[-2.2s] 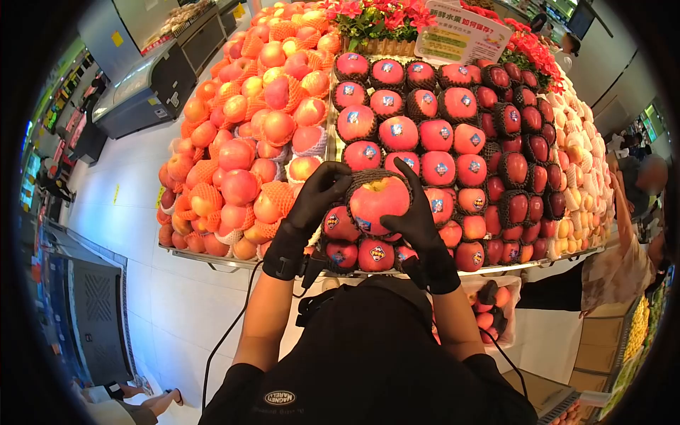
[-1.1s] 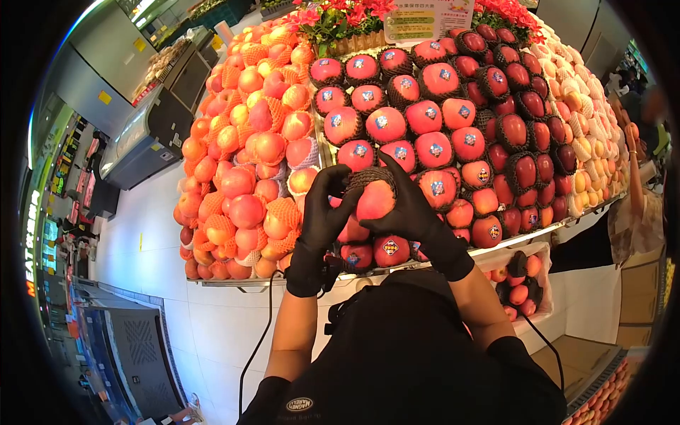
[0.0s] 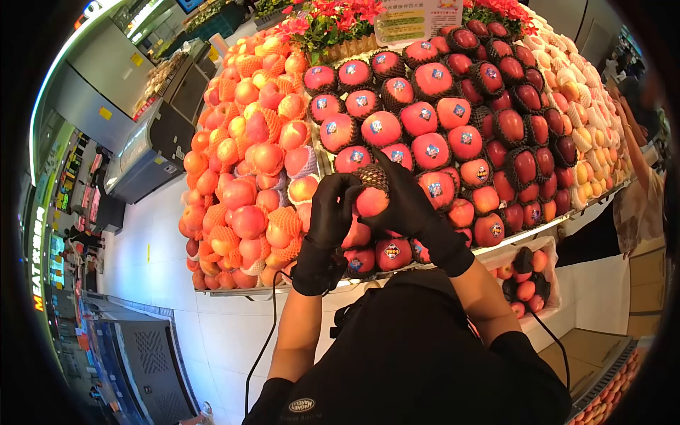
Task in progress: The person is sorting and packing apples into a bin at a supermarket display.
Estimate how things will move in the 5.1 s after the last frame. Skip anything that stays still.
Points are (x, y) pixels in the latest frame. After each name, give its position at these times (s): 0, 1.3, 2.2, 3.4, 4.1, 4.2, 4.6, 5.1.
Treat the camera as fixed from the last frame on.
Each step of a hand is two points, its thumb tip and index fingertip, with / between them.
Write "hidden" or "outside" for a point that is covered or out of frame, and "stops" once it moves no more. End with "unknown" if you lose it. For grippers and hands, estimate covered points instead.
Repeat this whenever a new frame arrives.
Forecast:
red apple in black foam net: (371, 195) (354, 187) (370, 187) (373, 190) (362, 197) (361, 197) (358, 193) (359, 136)
left hand: (356, 191)/(355, 184) (352, 204)/(356, 186) (351, 194)/(347, 183) (352, 196)/(350, 173) (364, 209)/(355, 180) (372, 209)/(353, 177) (377, 209)/(352, 177) (341, 195)/(341, 186)
right hand: (365, 214)/(375, 150) (379, 177)/(380, 172) (372, 184)/(375, 163) (384, 188)/(384, 161) (366, 195)/(374, 143) (363, 227)/(357, 155) (371, 222)/(353, 165) (378, 158)/(359, 108)

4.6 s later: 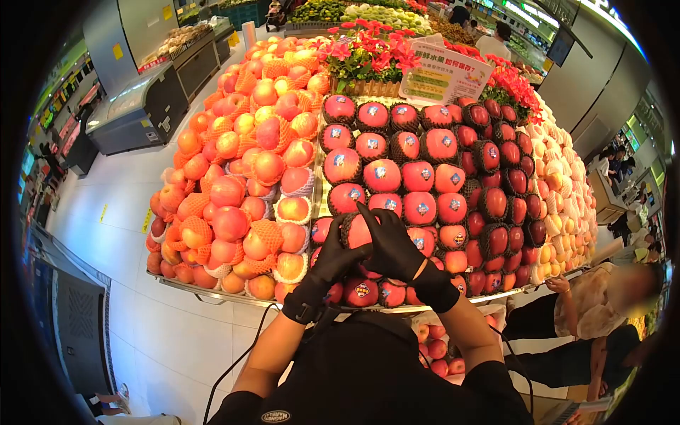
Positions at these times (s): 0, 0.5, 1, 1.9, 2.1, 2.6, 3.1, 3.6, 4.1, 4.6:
red apple in black foam net: (361, 232) (389, 186) (396, 118) (362, 89) (362, 96) stops
left hand: (372, 250)/(353, 213) (336, 227)/(335, 218) (327, 232)/(327, 225) (326, 247)/(327, 233) (324, 246)/(325, 232) (326, 247)/(327, 234) (322, 250)/(324, 238) (308, 255)/(312, 250) (302, 257)/(306, 258) (289, 255)/(294, 260)
right hand: (361, 260)/(362, 205) (386, 204)/(387, 156) (393, 130)/(391, 88) (360, 100)/(359, 75) (359, 107)/(357, 82) (361, 100)/(361, 82) (371, 94)/(369, 81) (388, 131)/(388, 128) (400, 232)/(402, 233) (399, 264)/(401, 271)

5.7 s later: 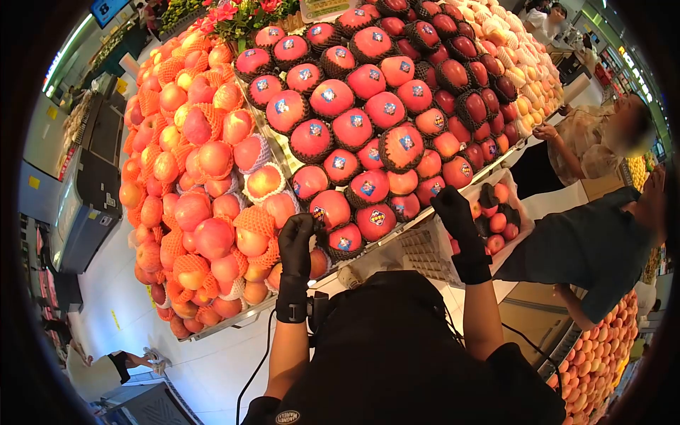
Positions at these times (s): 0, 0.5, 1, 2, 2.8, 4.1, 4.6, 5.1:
large red apple with blue sticker: hidden (464, 247) (464, 247) (452, 247) (473, 224) (390, 195) (383, 186) (388, 189)
left hand: (309, 220)/(313, 219) (344, 214)/(348, 214) (384, 220)/(386, 220) (376, 258)/(375, 257) (379, 234)/(376, 229) (379, 204)/(379, 191) (408, 214)/(368, 173) (402, 216)/(378, 177)
right hand: (433, 200)/(440, 200) (469, 207)/(468, 210) (476, 241)/(473, 239) (443, 248)/(445, 251) (474, 220)/(479, 216) (409, 224)/(411, 166) (417, 189)/(401, 167) (407, 198)/(395, 159)

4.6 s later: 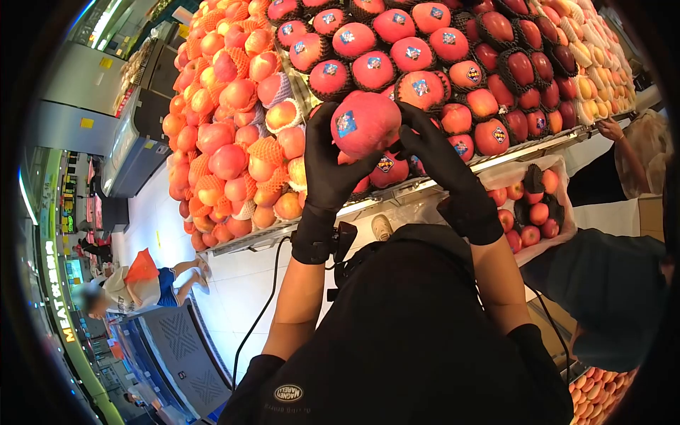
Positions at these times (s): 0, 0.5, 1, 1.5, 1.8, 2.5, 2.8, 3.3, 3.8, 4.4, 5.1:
large red apple with blue sticker: (365, 124) (367, 128) (359, 123) (370, 129) (366, 129) (356, 147) (358, 150) (367, 156) (370, 151) (358, 165) hidden
left hand: (380, 157)/(338, 107) (378, 158)/(342, 110) (383, 155)/(327, 111) (379, 161)/(337, 117) (357, 155)/(326, 121) (341, 157)/(352, 146) (347, 166)/(351, 146) (352, 169)/(359, 149) (346, 159)/(365, 150) (344, 166)/(353, 149) unknown
right hand: (397, 131)/(394, 108) (375, 137)/(380, 97) (394, 115)/(378, 99) (383, 131)/(372, 107) (356, 159)/(376, 96) (360, 186)/(376, 112) (368, 165)/(379, 121) (377, 160)/(378, 131) (361, 175)/(383, 124) (390, 170)/(398, 140) (403, 165)/(405, 146)

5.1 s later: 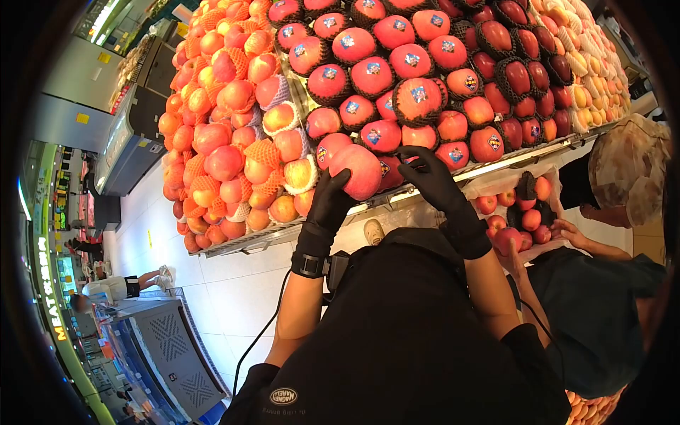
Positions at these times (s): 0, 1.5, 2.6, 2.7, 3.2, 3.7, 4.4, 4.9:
large red apple with blue sticker: hidden (362, 169) (371, 178) (371, 177) (352, 160) (321, 154) (327, 148) (350, 134)
black foam net sleeve: (525, 185) (525, 185) (540, 177) (539, 180) (540, 162) (476, 108) (367, 78) (341, 70)
right hand: (400, 171)/(402, 152) (460, 175)/(462, 179) (542, 172)/(531, 177) (540, 177)/(532, 178) (538, 168)/(540, 162) (490, 126)/(495, 109) (398, 99)/(390, 90) (344, 159)/(355, 95)

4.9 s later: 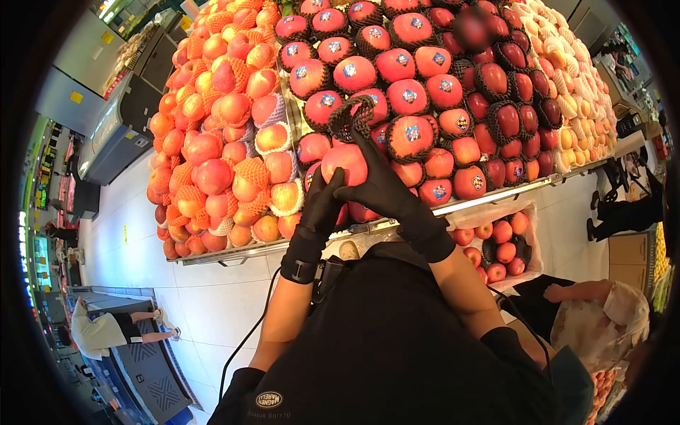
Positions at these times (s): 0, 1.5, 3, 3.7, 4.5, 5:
large red apple with blue sticker: (344, 168) (377, 143) (373, 136) (371, 136) (375, 143) (378, 151)
black foam net sleeve: (352, 118) (320, 101) (335, 122) (332, 124) (335, 127) (327, 108)
left hand: (346, 178)/(340, 163) (345, 154)/(333, 122) (361, 135)/(358, 138) (359, 135)/(355, 139) (364, 152)/(350, 139) (386, 189)/(350, 121)
right hand: (337, 194)/(353, 131) (392, 137)/(379, 127) (387, 130)/(374, 126) (389, 130)/(373, 129) (383, 150)/(378, 133) (377, 189)/(388, 120)

